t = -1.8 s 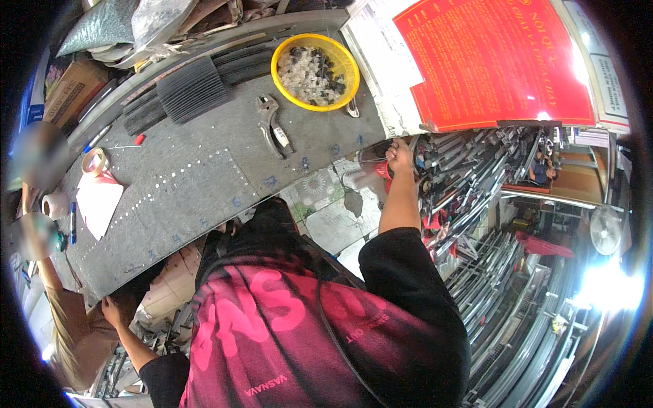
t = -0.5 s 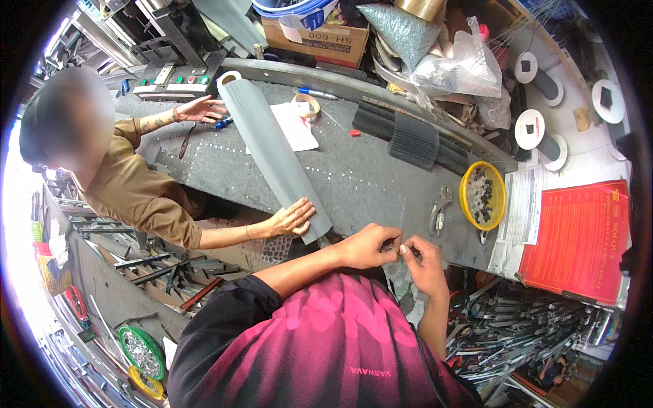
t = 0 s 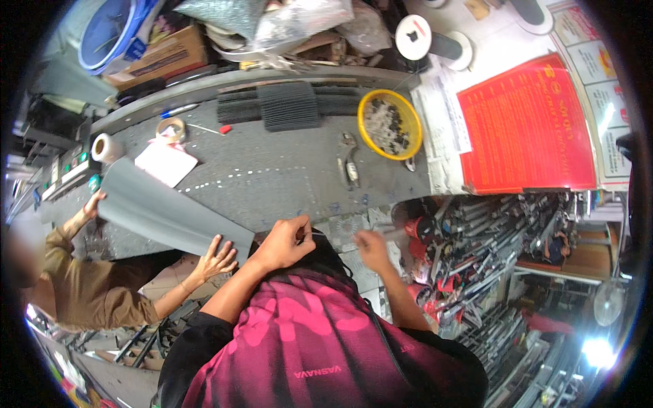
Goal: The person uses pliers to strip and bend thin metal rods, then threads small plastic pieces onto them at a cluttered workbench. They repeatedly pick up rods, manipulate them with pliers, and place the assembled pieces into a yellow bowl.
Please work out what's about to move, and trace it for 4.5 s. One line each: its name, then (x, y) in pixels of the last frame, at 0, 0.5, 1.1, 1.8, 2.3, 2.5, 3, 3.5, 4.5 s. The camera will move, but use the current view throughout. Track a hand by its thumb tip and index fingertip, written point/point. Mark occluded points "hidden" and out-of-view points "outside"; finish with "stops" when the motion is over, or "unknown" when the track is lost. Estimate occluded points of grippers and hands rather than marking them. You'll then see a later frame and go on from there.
thin gray cord strands: (324, 236) (329, 243) (326, 256) (290, 257) (246, 261) (237, 258) (216, 255) (209, 254) (411, 217)
left hand: (310, 242)/(303, 238) (296, 243)/(291, 242) (290, 256)/(287, 252) (241, 259)/(238, 261) (174, 268)/(171, 273) (180, 266)/(176, 270) (138, 263)/(136, 266) (131, 260)/(129, 261) (122, 256)/(118, 258)
right hand: (352, 238)/(357, 237) (360, 253)/(367, 258) (371, 268)/(376, 273) (368, 274)/(372, 276) (398, 237)/(403, 237) (397, 243)/(402, 245) (398, 243)/(402, 246) (420, 231)/(423, 241) (432, 198)/(433, 201)

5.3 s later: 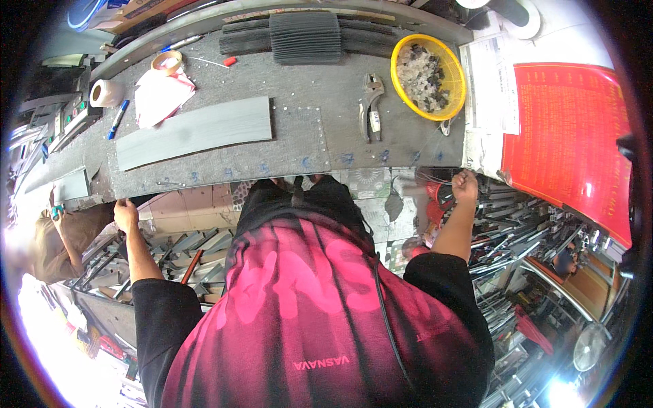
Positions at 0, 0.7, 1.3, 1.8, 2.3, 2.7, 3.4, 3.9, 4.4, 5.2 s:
thin gray cord strands: (296, 187) (301, 196) (309, 197) (284, 194) (272, 198) (249, 201) (144, 201) (147, 191) (196, 207) (280, 183)
left hand: (127, 198)/(126, 201) (132, 215)/(130, 222) (308, 204)/(309, 192) (264, 204)/(261, 200) (235, 198)/(230, 195) (207, 216)/(203, 216) (134, 207)/(132, 209) (133, 195)/(131, 197) (171, 212)/(168, 201) (273, 193)/(275, 194)
right hand: (466, 169)/(465, 172) (458, 171)/(455, 177) (311, 194)/(320, 201) (301, 192)/(310, 194) (311, 204)/(315, 208) (296, 202)/(301, 197) (153, 197)/(159, 193) (163, 190)/(170, 187) (200, 211)/(207, 208) (290, 180)/(293, 171)

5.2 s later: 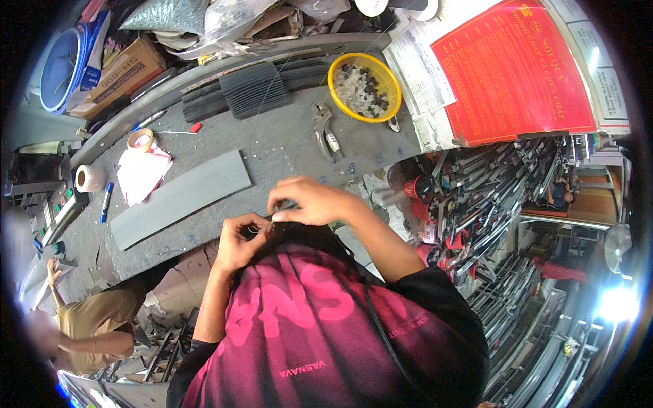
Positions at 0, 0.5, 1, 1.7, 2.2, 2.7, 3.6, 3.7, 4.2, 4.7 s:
thin gray cord strands: (270, 217) (265, 208) (261, 198) (223, 191) (225, 208) (228, 213) (235, 207) (235, 207) (202, 204) (224, 205)
utility knife: (394, 124) (395, 120) (388, 168) (261, 221) (247, 231) (244, 242) (241, 248) (241, 248) (186, 229) (90, 238)
left hand: (267, 229)/(269, 230) (256, 208)/(256, 212) (257, 200)/(258, 201) (218, 201)/(220, 203) (224, 210)/(224, 215) (227, 214)/(224, 218) (238, 215)/(229, 212) (239, 214)/(229, 211) (205, 202)/(206, 207) (225, 199)/(227, 190)
right hand: (278, 211)/(278, 204) (387, 121)/(399, 115) (397, 176)/(384, 177) (276, 217)/(273, 223) (269, 229)/(264, 231) (264, 234)/(263, 237) (268, 229)/(259, 241) (269, 229)/(259, 240) (247, 197)/(232, 205) (129, 200)/(121, 187)

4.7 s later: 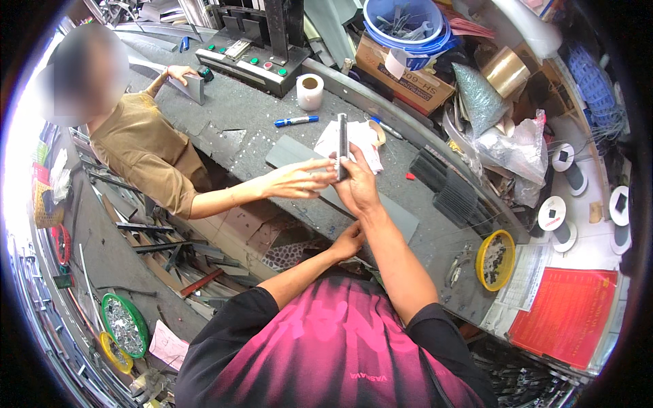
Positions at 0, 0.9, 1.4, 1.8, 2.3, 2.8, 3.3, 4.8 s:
thin gray cord strands: (360, 234) (361, 226) (384, 246) (389, 249) (416, 252) (428, 256) (426, 260) (474, 282)
utility knife: (342, 148) (268, 124) stops
left hand: (368, 233)/(372, 228) (363, 229)/(361, 230) (383, 239)/(377, 241) (386, 242)/(380, 244) (414, 248)/(410, 249) (426, 254)/(420, 258) (426, 259)/(419, 263) (451, 279)/(444, 282)
right hand: (344, 157)/(345, 140) (381, 208)/(383, 197) (392, 254)/(395, 247) (394, 255)/(396, 252) (418, 262)/(424, 260) (432, 263)/(439, 260) (431, 265)/(437, 263) (498, 288)/(495, 284)

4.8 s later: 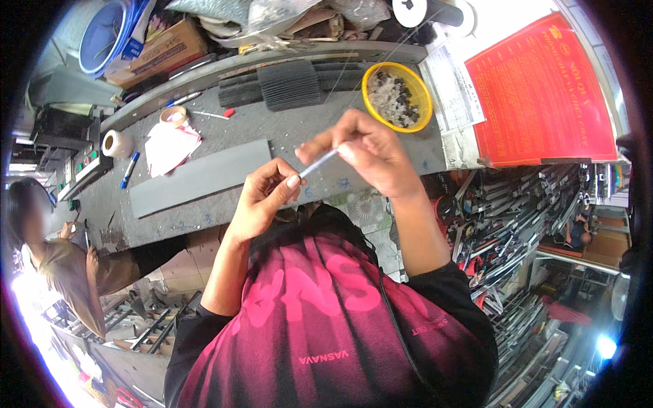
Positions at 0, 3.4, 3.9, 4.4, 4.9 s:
thin gray cord strands: (318, 163) (415, 78) (458, 84) (460, 77) (442, 140)
left hand: (297, 179)/(299, 186) (452, 39)/(454, 45) (459, 55)/(459, 58) (450, 65)/(461, 67) (423, 142)/(424, 143)
right hand: (342, 149)/(338, 146) (466, 300)/(460, 301) (467, 119)/(475, 107) (463, 90)/(452, 96) (461, 122)/(449, 131)

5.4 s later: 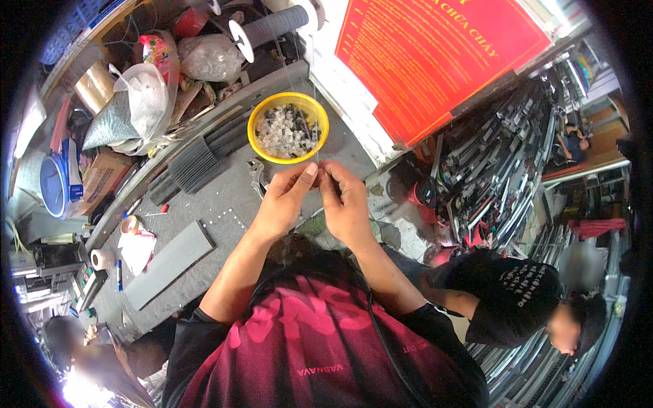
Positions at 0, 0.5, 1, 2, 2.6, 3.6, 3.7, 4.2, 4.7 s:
thin gray cord strands: (317, 165) (321, 190) (335, 182) (350, 178) (333, 168) (342, 138) (342, 148) (355, 179) (352, 177)
left hand: (311, 166)/(324, 170) (312, 151)/(322, 162) (299, 111)/(312, 121) (276, 58)/(289, 66) (296, 71)/(304, 78) (315, 96)/(323, 105) (314, 94)/(322, 102) (322, 104)/(329, 113) (321, 83)/(328, 92)
right hand: (321, 172)/(318, 176) (327, 212)/(329, 218) (364, 233)/(366, 236) (456, 304)/(457, 304) (400, 224)/(403, 216) (342, 154)/(348, 155) (344, 172)/(351, 169) (381, 239)/(382, 235) (426, 276)/(426, 279)

